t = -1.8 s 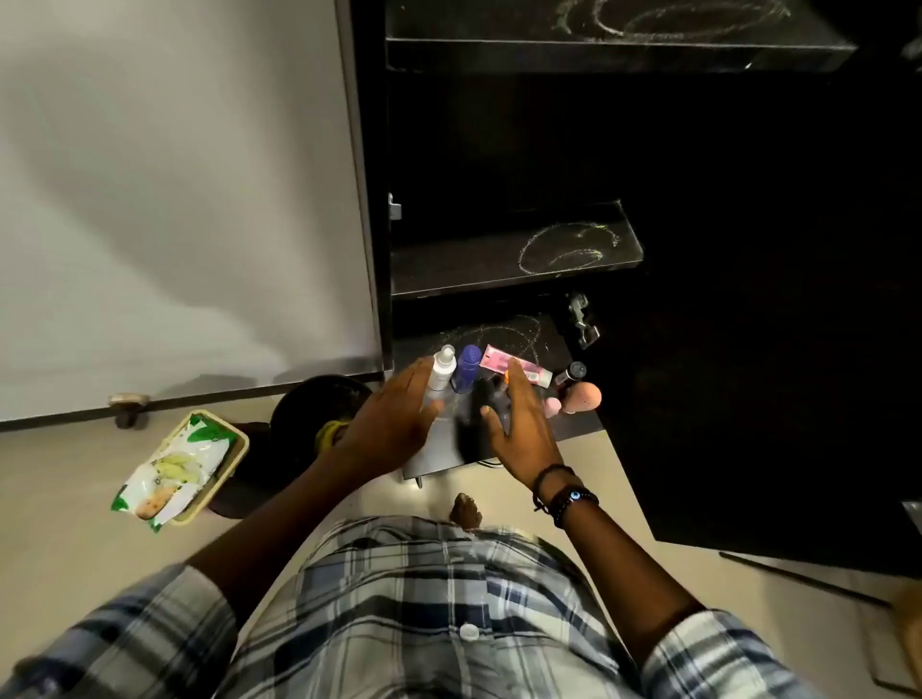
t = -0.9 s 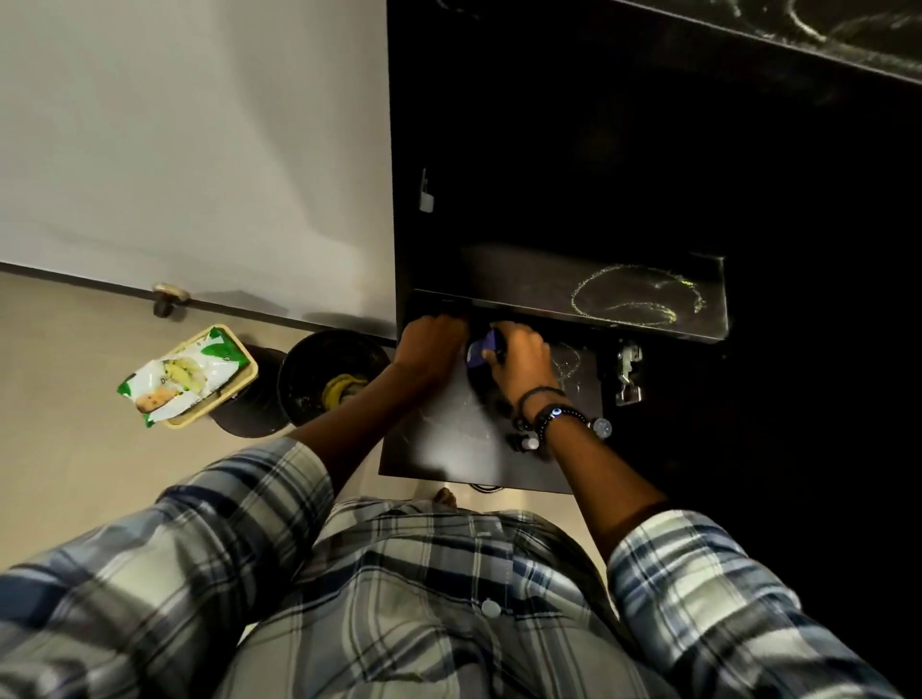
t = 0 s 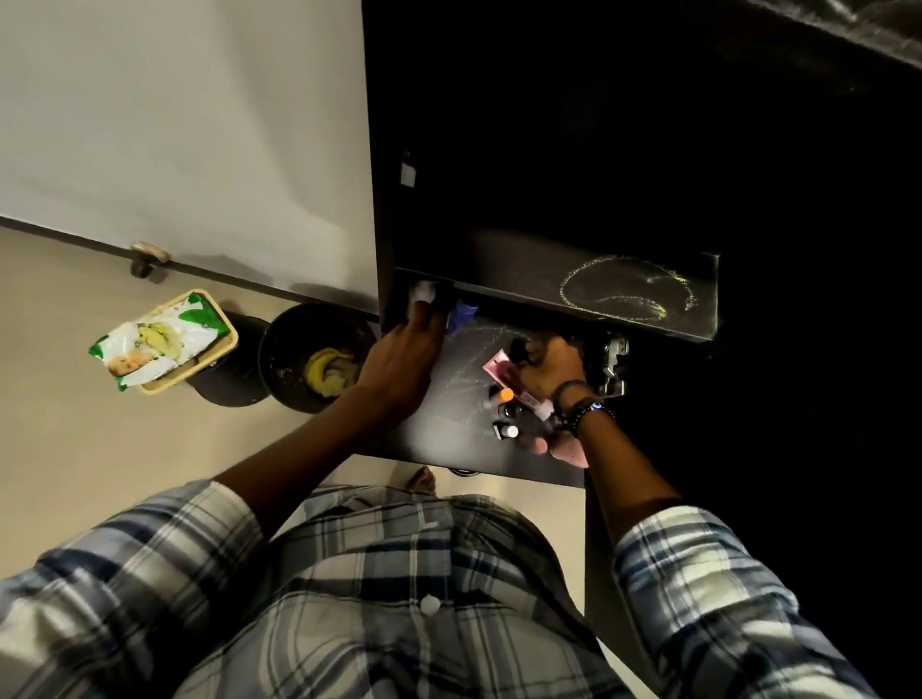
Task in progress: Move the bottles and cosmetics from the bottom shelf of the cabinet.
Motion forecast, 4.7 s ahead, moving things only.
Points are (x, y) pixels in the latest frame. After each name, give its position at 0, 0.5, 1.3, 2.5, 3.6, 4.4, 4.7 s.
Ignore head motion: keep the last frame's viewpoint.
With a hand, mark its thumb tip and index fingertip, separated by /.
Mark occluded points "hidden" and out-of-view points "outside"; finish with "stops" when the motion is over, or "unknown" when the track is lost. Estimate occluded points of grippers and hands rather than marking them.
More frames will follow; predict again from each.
small black bottle: (520, 352) hidden hidden (421, 339) stops
orange-capped bottle: (503, 395) (494, 379) (398, 366) (396, 345) stops
small white-capped bottle: (506, 429) (506, 429) (506, 429) hidden (510, 432) (400, 385) (398, 375)
small pink bottle: (536, 444) (536, 444) (536, 444) hidden (529, 442) (443, 391) (431, 372)
left hand: (428, 362)/(446, 307) (422, 398)/(430, 355) (415, 357)/(399, 367) (400, 347)/(391, 332) (512, 446)/(517, 414) (399, 399)/(406, 384) (401, 380)/(401, 363)
right hand: (507, 364)/(521, 361) (495, 384)/(494, 386) (499, 407)/(516, 395) (478, 391)/(479, 370) (537, 441)/(531, 426) (456, 393)/(449, 400) (439, 367)/(432, 363)

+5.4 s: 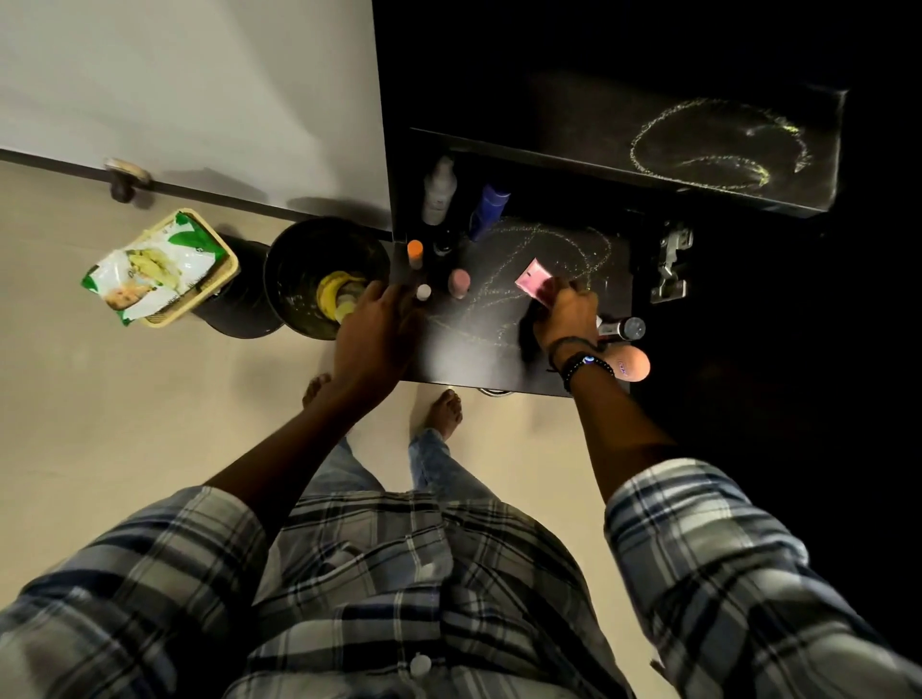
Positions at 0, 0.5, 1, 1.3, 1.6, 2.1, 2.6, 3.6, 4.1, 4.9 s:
pink tube with white cap: (545, 288) (467, 327) (441, 326) (452, 325) stops
dark bottle with round grey cap: (622, 329) (622, 329) (622, 329) (622, 329) (622, 329) hidden hidden (450, 337) (463, 339) (480, 342)
peach oval bottle: (627, 362) (627, 362) (627, 362) (627, 362) (616, 359) (625, 372) (621, 362) (492, 251) (485, 260) (485, 260)
left hand: (415, 319)/(409, 288) (411, 349)/(405, 349) (396, 345)/(389, 329) (443, 343)/(436, 345) (545, 347)/(563, 314) (630, 357)/(641, 338) (611, 323)/(639, 299) (453, 349)/(445, 323) (458, 346)/(456, 331) (452, 367)/(469, 353)
right hand: (544, 315)/(548, 287) (474, 338)/(471, 335) (448, 340)/(458, 341) (562, 323)/(569, 315) (622, 360)/(652, 334) (629, 363)/(628, 360) (634, 367)/(637, 354) (508, 250)/(499, 243) (491, 287)/(511, 244) (477, 367)/(479, 336)

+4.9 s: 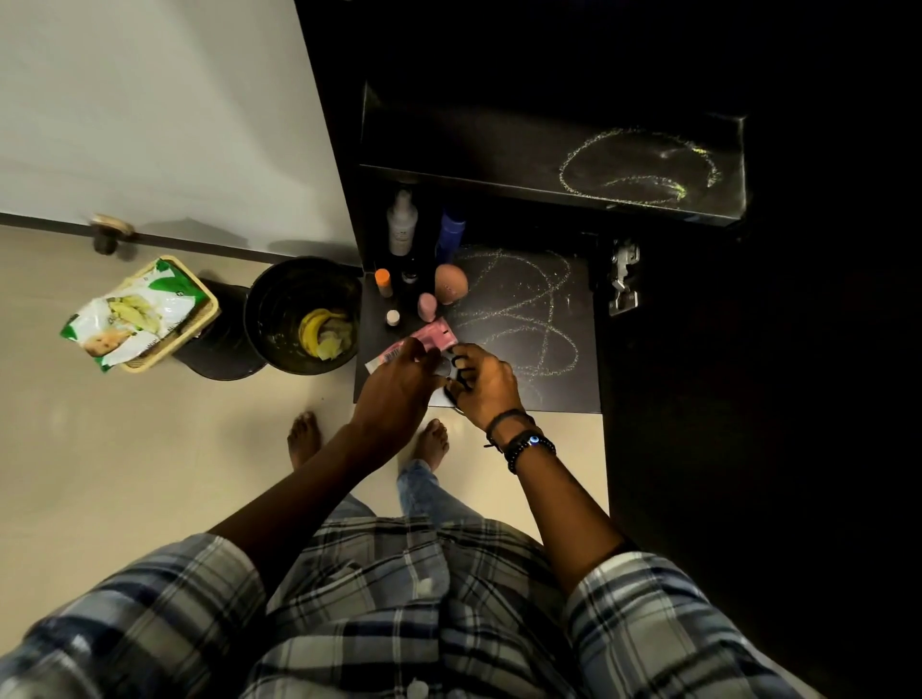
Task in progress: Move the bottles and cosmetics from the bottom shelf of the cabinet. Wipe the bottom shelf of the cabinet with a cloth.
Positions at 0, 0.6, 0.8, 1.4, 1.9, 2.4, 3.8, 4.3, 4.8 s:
yellow wipe cloth: hidden hidden hidden hidden hidden (122, 310) (268, 376) (509, 362) (510, 359)
left hand: (423, 386)/(440, 372) (370, 374)/(370, 346) (289, 360)/(286, 339) (68, 375)/(54, 358) (105, 372)/(93, 364) (115, 371)/(108, 365) (261, 376)/(253, 346) (433, 371)/(442, 345) (478, 348)/(482, 313)
right hand: (449, 385)/(449, 356) (438, 324)/(439, 304) (324, 312)/(330, 285) (138, 349)/(130, 320) (131, 341)/(131, 317) (127, 324)/(132, 309) (288, 365)/(279, 352) (512, 360)/(524, 340) (518, 373)/(513, 348)

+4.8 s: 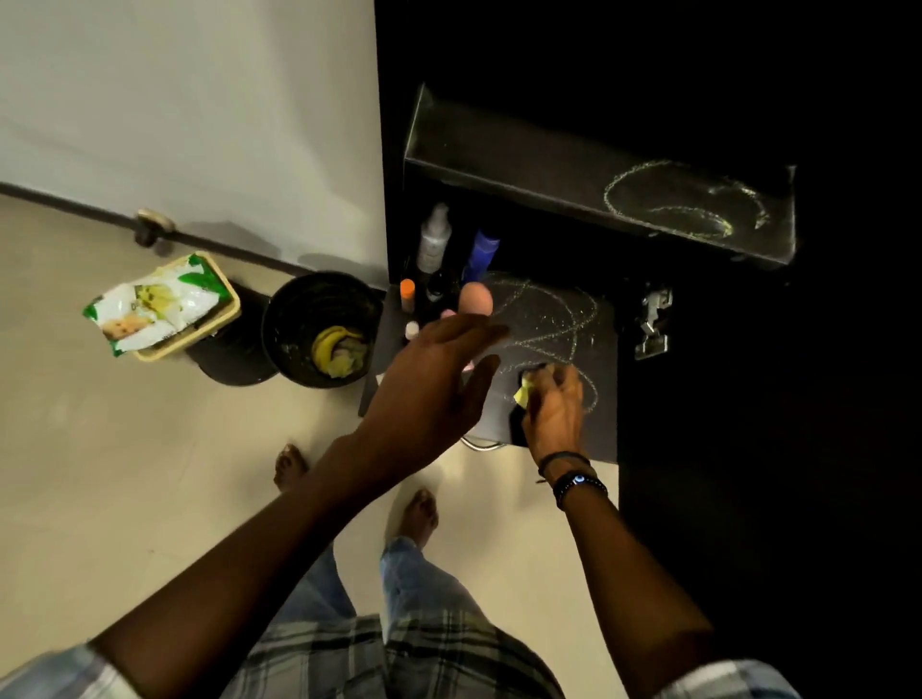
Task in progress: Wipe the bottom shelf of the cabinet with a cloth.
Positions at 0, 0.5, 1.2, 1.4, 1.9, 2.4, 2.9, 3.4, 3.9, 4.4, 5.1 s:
yellow wipe cloth: (526, 389) (565, 353) (581, 332) (571, 279) (568, 297) (548, 398) (553, 416) (551, 340) (568, 276) (602, 274) (498, 366)
left hand: (498, 360)/(506, 326) (604, 165)/(602, 134) (605, 171)/(604, 133) (601, 168)/(605, 126) (606, 167)/(605, 122) (603, 170)/(598, 129) stops
right hand: (532, 405)/(530, 378) (549, 377)/(554, 347) (565, 358)/(578, 345) (562, 309)/(571, 286) (567, 331)/(571, 294) (550, 435)/(551, 392) (537, 444)/(545, 425) (532, 366)/(547, 346) (549, 301)/(562, 278) (571, 284)/(579, 290) (504, 402)/(491, 364)

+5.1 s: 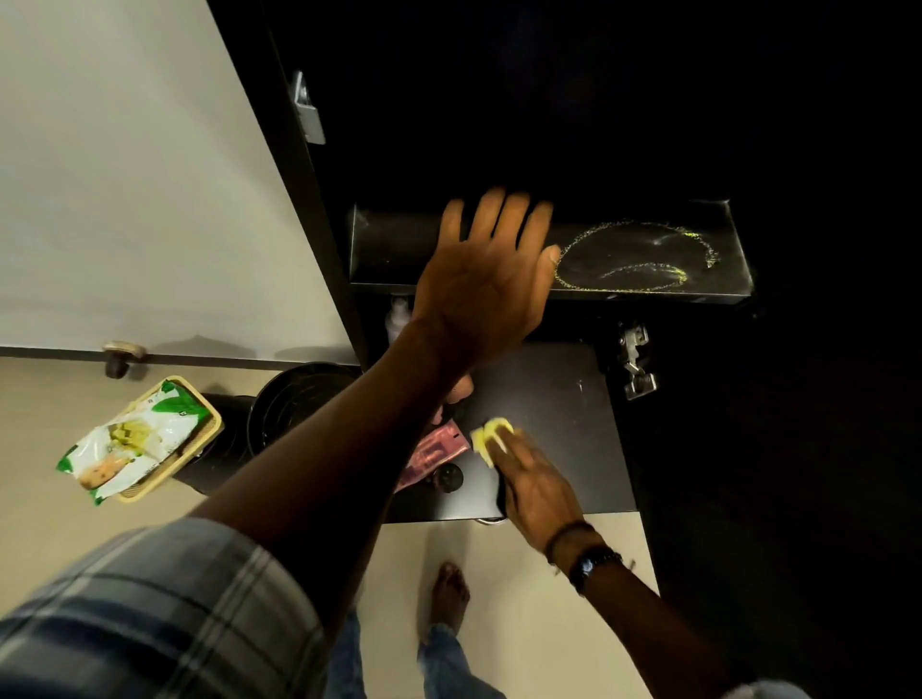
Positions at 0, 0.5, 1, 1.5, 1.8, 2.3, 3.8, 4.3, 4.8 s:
yellow wipe cloth: (493, 438) (492, 430) (537, 393) (487, 421) (531, 455) (516, 476) (490, 460) (476, 224) (502, 236)
left hand: (545, 249)/(529, 204) (547, 247)/(529, 203) (547, 246)/(530, 203) (547, 246)/(529, 206) (547, 248)/(533, 202) (544, 246)/(528, 204) (444, 471)/(428, 408) (412, 480)/(394, 418) (367, 489)/(351, 452)
right hand: (507, 475)/(486, 437) (489, 490)/(482, 439) (536, 436)/(544, 392) (498, 469)/(486, 426) (545, 514)/(529, 458) (538, 535)/(515, 477) (518, 483)/(494, 464) (520, 260)/(490, 239) (505, 412)/(492, 363)

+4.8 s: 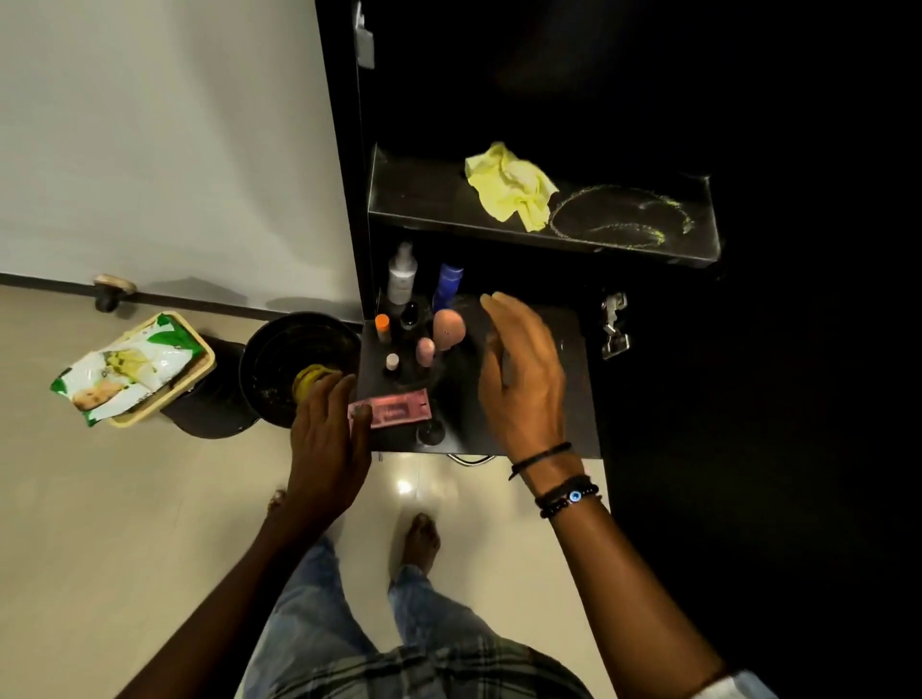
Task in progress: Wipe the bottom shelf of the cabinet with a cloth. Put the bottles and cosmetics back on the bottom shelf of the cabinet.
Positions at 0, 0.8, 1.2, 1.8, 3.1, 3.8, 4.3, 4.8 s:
small pink bottle: (425, 352) (425, 352) (425, 352) (425, 352) hidden hidden (560, 351) (556, 352)
pink tube with white cap: (390, 409) (433, 412) (548, 381) (563, 384) (567, 371) stops
dark bottle with round grey cap: (429, 432) (503, 409) (587, 407) (589, 404) stops
peach oval bottle: (448, 329) (448, 329) (448, 329) (448, 329) (562, 316) (579, 323) stops
left hand: (365, 411)/(352, 380) (407, 454)/(399, 425) (541, 410)/(516, 384) (541, 421)/(524, 380) (438, 357)/(437, 333) (557, 346)/(558, 331) (559, 350)/(554, 337) (445, 360)/(439, 329)
right hand: (497, 343)/(490, 300) (499, 422)/(501, 395) (587, 421)/(592, 395) (587, 409)/(599, 380) (563, 314)/(572, 317) (593, 333)/(592, 298) (597, 332)/(599, 296) (518, 336)/(526, 313)

